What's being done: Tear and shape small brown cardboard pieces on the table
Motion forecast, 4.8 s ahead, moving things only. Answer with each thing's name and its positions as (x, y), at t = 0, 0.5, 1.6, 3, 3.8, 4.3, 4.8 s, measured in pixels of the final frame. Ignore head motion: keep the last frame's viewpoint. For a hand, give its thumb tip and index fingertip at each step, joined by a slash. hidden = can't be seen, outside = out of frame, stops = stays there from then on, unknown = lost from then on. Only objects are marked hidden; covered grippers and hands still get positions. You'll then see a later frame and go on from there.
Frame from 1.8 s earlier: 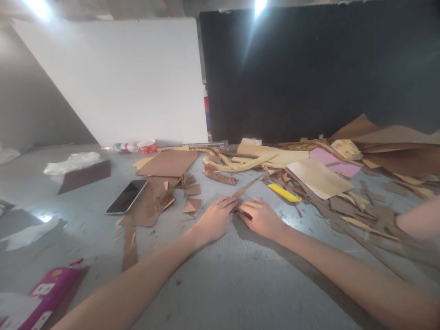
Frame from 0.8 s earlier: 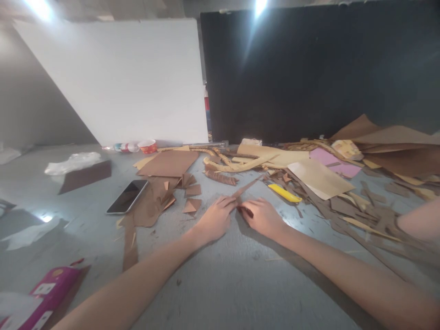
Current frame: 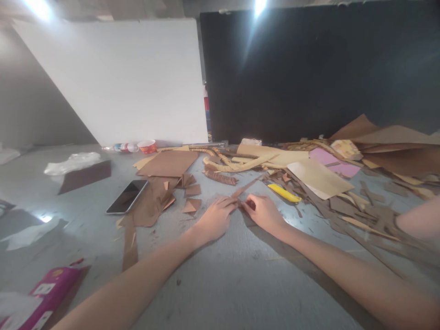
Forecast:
right hand: (243, 204)/(247, 208) (243, 205)/(247, 208) (244, 204)/(247, 207) (251, 201)/(255, 218) (248, 205)/(255, 221) stops

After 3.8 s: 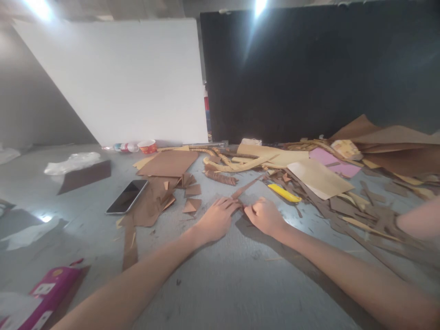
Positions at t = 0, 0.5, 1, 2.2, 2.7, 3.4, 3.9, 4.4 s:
left hand: (229, 215)/(244, 208) (231, 215)/(245, 208) (231, 215)/(245, 209) (229, 214)/(241, 213) (228, 215)/(241, 212) (238, 214)/(241, 213) stops
right hand: (248, 205)/(255, 221) (248, 205)/(254, 221) (248, 205)/(255, 222) (250, 204)/(259, 220) (248, 201)/(257, 216) (245, 202)/(256, 218) (242, 204)/(239, 207) (244, 202)/(246, 205)

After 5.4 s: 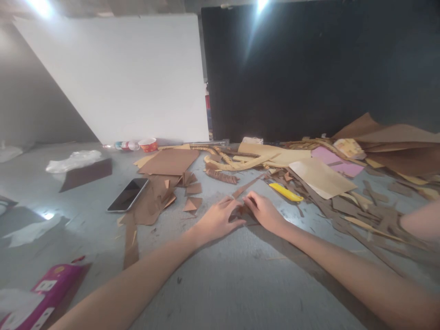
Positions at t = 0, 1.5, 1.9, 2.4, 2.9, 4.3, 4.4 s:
small brown cardboard piece: (243, 209) (242, 205) (239, 201) (239, 199) (241, 203) stops
left hand: (243, 220)/(245, 209) (237, 213)/(242, 212) (235, 206)/(239, 203) (233, 204)/(236, 207) (233, 213)/(245, 208) stops
right hand: (244, 199)/(247, 206) (244, 198)/(244, 204) (244, 199)/(241, 205) (242, 201)/(242, 205) (244, 201)/(246, 206) (243, 211)/(247, 222) (244, 210)/(248, 221)

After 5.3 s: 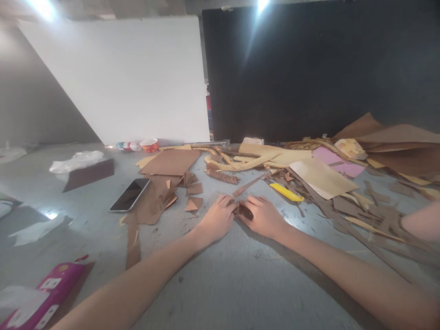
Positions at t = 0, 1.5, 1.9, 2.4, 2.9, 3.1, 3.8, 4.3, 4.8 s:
right hand: (238, 215)/(242, 211) (244, 211)/(241, 212) (240, 213)/(237, 215) (247, 206)/(245, 208) (244, 210)/(242, 210) (246, 211)/(241, 210) (244, 207)/(239, 209) stops

